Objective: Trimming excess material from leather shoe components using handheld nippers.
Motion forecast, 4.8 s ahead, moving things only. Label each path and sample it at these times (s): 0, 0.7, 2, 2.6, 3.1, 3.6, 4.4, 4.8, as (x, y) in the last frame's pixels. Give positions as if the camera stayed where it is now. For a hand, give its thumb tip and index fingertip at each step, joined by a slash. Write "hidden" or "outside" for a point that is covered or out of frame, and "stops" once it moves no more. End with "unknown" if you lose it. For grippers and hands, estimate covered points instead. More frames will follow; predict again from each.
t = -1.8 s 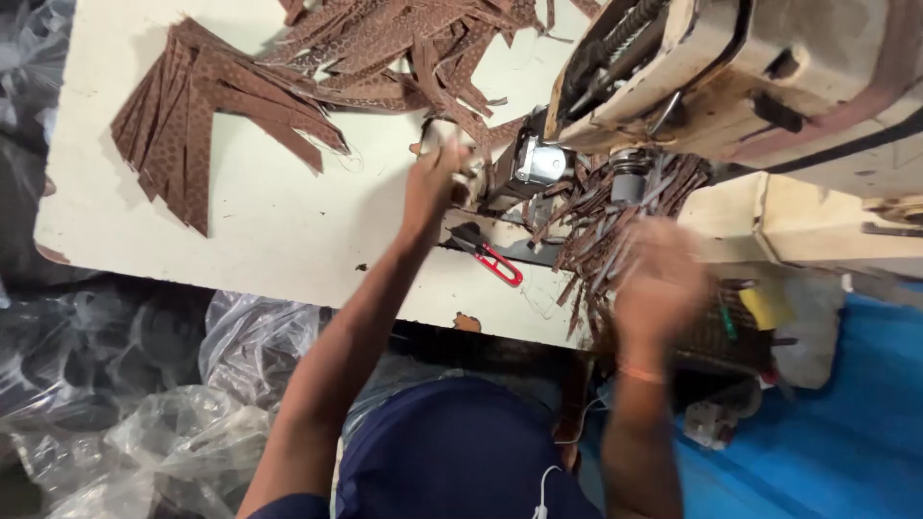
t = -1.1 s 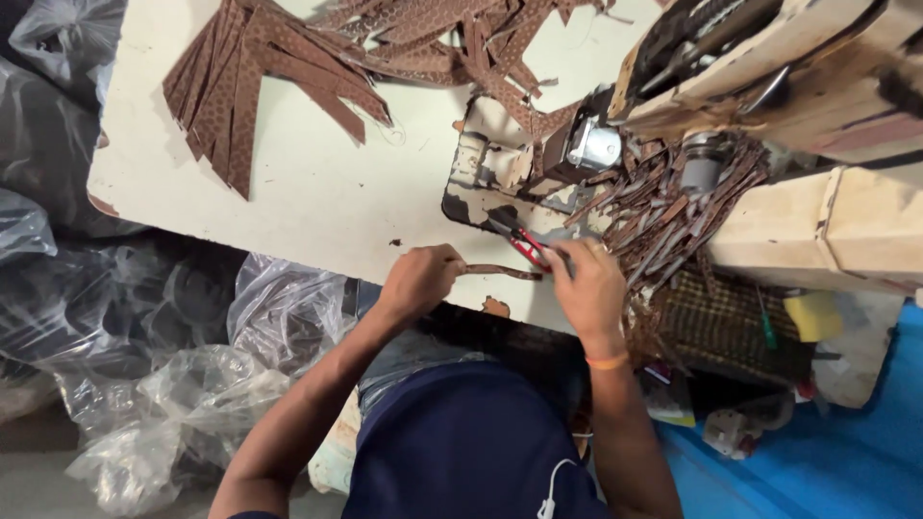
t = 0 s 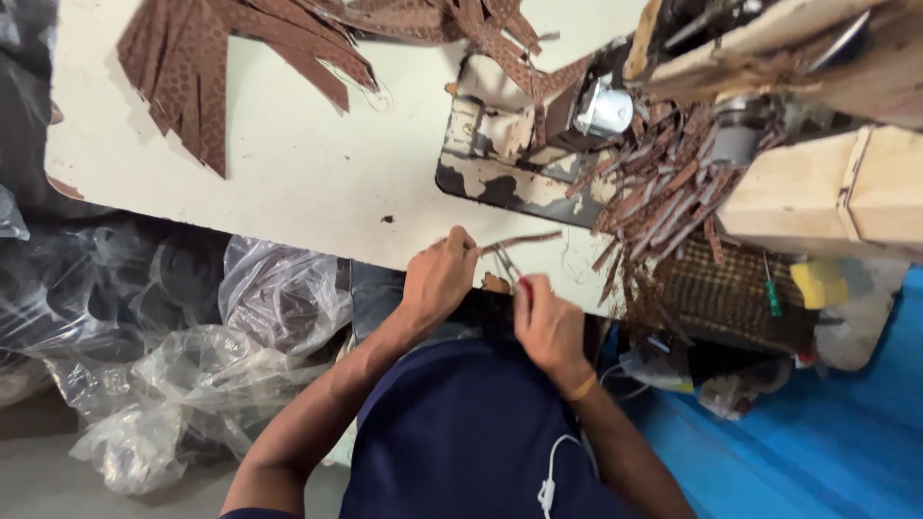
red-handled nippers: (516, 278) (524, 273) (570, 225) stops
thin brown leather strip: (512, 241) (513, 240) (455, 246) (536, 249) (532, 221) (540, 274) (553, 262) (555, 263)
V-shaped brown leather piece: hidden hidden hidden (256, 28) (555, 259) (537, 242) (556, 300) (555, 304)
left hand: (477, 250)/(464, 247) (480, 249)/(466, 248) (450, 230)/(452, 228) (264, 65)/(242, 48) (529, 247)/(531, 229) (524, 232)/(526, 216) (543, 287)/(543, 270) (545, 292)/(538, 281)
right hand: (519, 285)/(526, 283) (523, 281)/(532, 283) (468, 252)/(460, 242) (536, 244)/(531, 239) (536, 257)/(528, 239) (560, 304)/(548, 281) (563, 258)/(568, 245) (563, 251)/(576, 239)

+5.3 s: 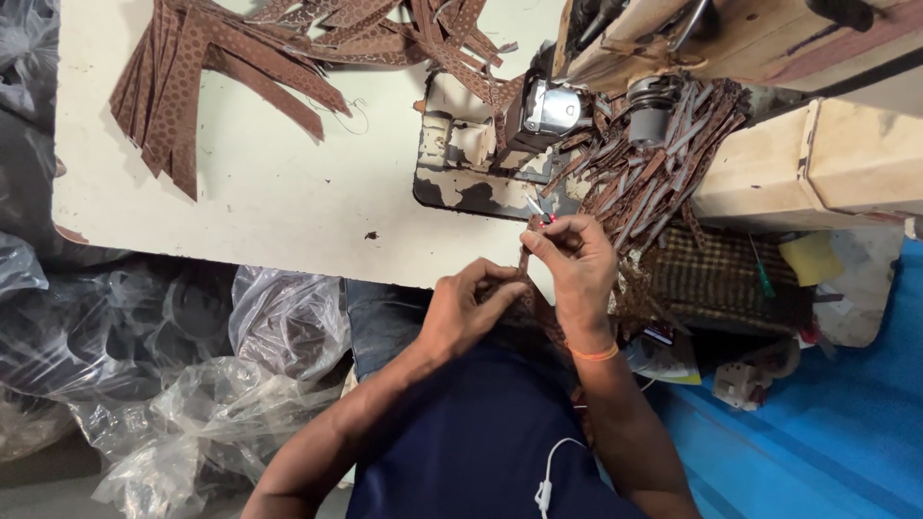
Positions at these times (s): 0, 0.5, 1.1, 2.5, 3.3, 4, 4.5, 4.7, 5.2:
red-handled nippers: (542, 216) (542, 216) (542, 216) (542, 216) (565, 232) (492, 206) (509, 219) (511, 220) (517, 221)
V-shaped brown leather piece: (487, 91) (487, 91) (487, 91) hidden hidden (345, 115) hidden hidden hidden
thin brown leather strip: (526, 257) (542, 174) (524, 57) (511, 43) (570, 93) (570, 93) hidden hidden hidden
V-shaped brown leather piece: (537, 300) (539, 232) (525, 124) (566, 113) (561, 143) (561, 143) (527, 92) (526, 104) (514, 57)
left hand: (521, 290)/(513, 276) (520, 217)/(505, 177) (512, 107)/(501, 93) (510, 121)/(508, 70) (426, 125)/(446, 115) (324, 130)/(333, 111) (514, 125)/(525, 97) (526, 142)/(521, 96) (525, 110)/(524, 74)
right hand: (530, 237)/(547, 230) (519, 253)/(541, 202) (513, 132)/(532, 98) (639, 172)/(660, 153) (574, 230)/(573, 224) (503, 211)/(488, 221) (503, 218)/(501, 220) (504, 228)/(504, 219) (513, 230)/(523, 211)

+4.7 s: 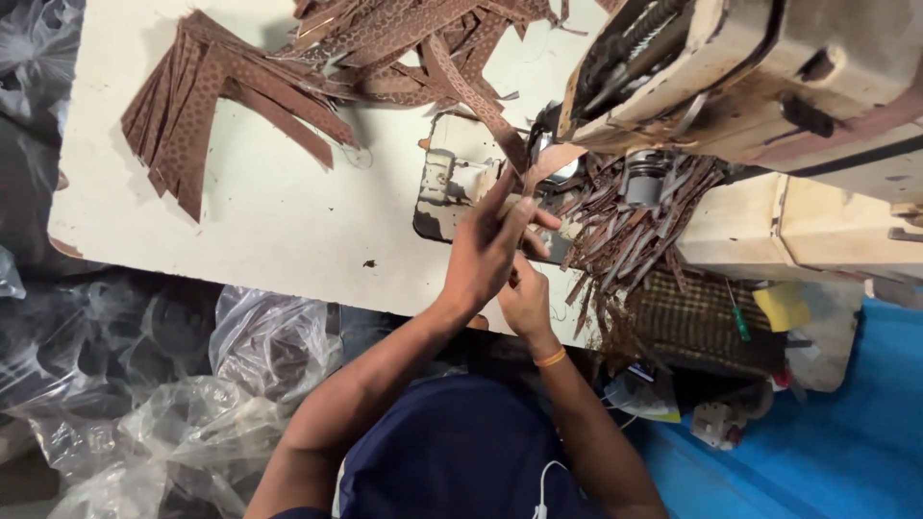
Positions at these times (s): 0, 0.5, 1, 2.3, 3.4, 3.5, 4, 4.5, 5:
red-handled nippers: (504, 263) (511, 266) (510, 255) (510, 255) (491, 317) (491, 316) (478, 321) (481, 319) (491, 321)
V-shaped brown leather piece: (525, 161) (514, 118) (522, 102) (471, 153) stops
thin brown leather strip: hidden hidden hidden (541, 240) (491, 289) (493, 283) (481, 281) (489, 279) (493, 280)
left hand: (526, 201)/(522, 157) (526, 171)/(525, 136) (519, 127)/(533, 133) (516, 275)/(522, 264) (451, 293)/(440, 295) stops
right hand: (495, 269)/(495, 259) (506, 273)/(515, 255) (735, 243)/(741, 234) (533, 267)/(526, 264) (487, 326)/(493, 329) (502, 317)/(508, 327) (492, 320)/(497, 326) (501, 317)/(505, 323) (502, 323)/(505, 328)

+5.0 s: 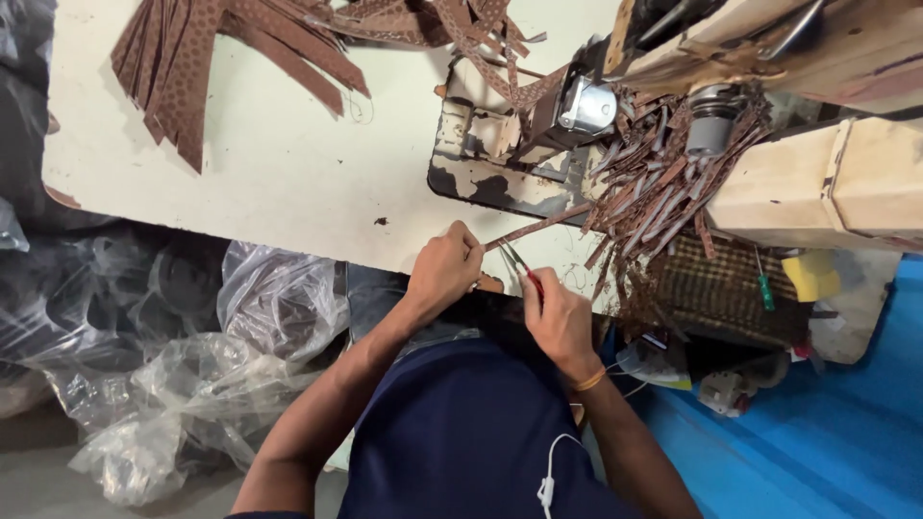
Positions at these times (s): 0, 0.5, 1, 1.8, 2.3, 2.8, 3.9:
red-handled nippers: (524, 272) (586, 247) (580, 255) stops
stack of V-shaped brown leather pieces: (202, 39) (202, 39) (202, 39) (224, 64) (235, 78) stops
thin brown leather strip: (528, 229) (522, 233) (498, 231) (506, 225) (513, 221) (525, 261) (521, 262)
V-shaped brown leather piece: hidden hidden hidden hidden (229, 59) (508, 230) (541, 237)
left hand: (479, 245)/(467, 250) (479, 246)/(467, 251) (449, 261)/(439, 255) (236, 74)/(193, 31) (210, 75)/(201, 53) (493, 226)/(512, 235) (516, 224)/(522, 217)
right hand: (535, 275)/(537, 280) (581, 256)/(590, 261) (488, 237)/(488, 236) (503, 244)/(494, 243) (530, 243)/(529, 219) (558, 245)/(550, 239) (532, 306)/(527, 294)

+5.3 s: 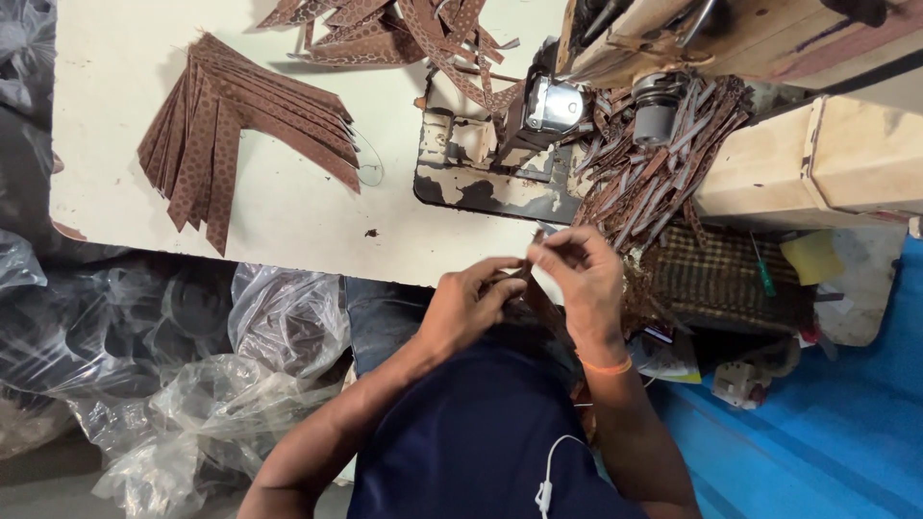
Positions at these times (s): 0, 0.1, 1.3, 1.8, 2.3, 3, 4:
thin brown leather strip: (532, 257) (535, 254) (525, 202) (547, 168) (549, 205) (534, 110) (535, 91)
V-shaped brown leather piece: (537, 296) (539, 298) (537, 251) (546, 233) (539, 239) (559, 143) (563, 106)
left hand: (517, 285)/(516, 265) (516, 284)/(514, 272) (516, 238)/(502, 197) (531, 219)/(517, 196) (524, 231)/(515, 211) (538, 107)/(525, 95) (535, 106)/(529, 52)
right hand: (536, 249)/(549, 240) (543, 239)/(561, 229) (522, 255)/(537, 228) (533, 248)/(554, 195) (514, 264)/(518, 232) (537, 163)/(556, 117) (547, 114)/(563, 72)

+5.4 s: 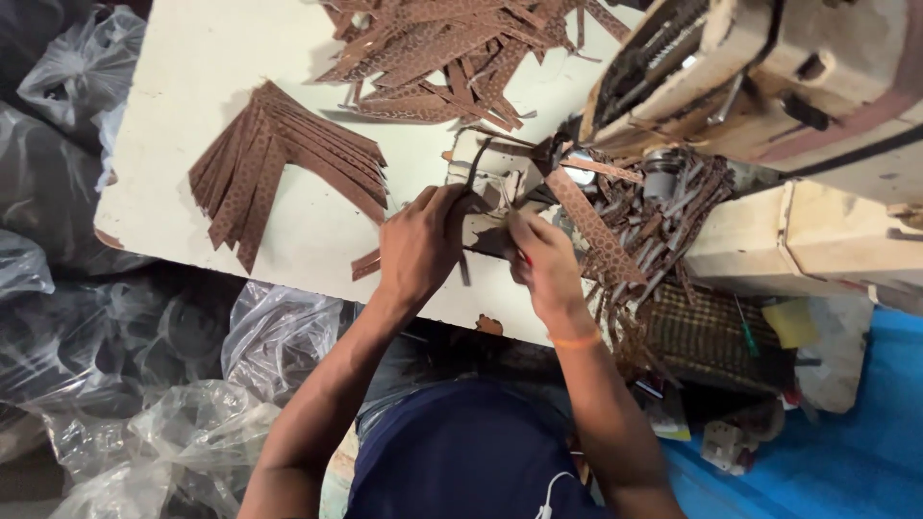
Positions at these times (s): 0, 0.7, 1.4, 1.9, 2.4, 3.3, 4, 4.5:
red-handled nippers: hidden (524, 261) (542, 256) (542, 256) (542, 256) (542, 256) (528, 267) (516, 300)
V-shaped brown leather piece: (433, 216) (488, 79) hidden hidden hidden hidden hidden hidden
V-shaped brown leather piece: (574, 202) (574, 202) (540, 140) (547, 113) (541, 59) (498, 148) stops
left hand: (464, 205)/(464, 189) (515, 115)/(516, 100) (545, 183)/(543, 149) (550, 160)/(549, 134) (542, 58)/(548, 77) (539, 249)/(543, 257) (483, 283)/(492, 275) (489, 287)/(475, 280)
right hand: (515, 216)/(505, 240) (513, 268)/(532, 253) (556, 206)/(576, 146) (900, 265)/outside outside (680, 159)/(682, 163) (527, 277)/(537, 263) (511, 306)/(523, 306)

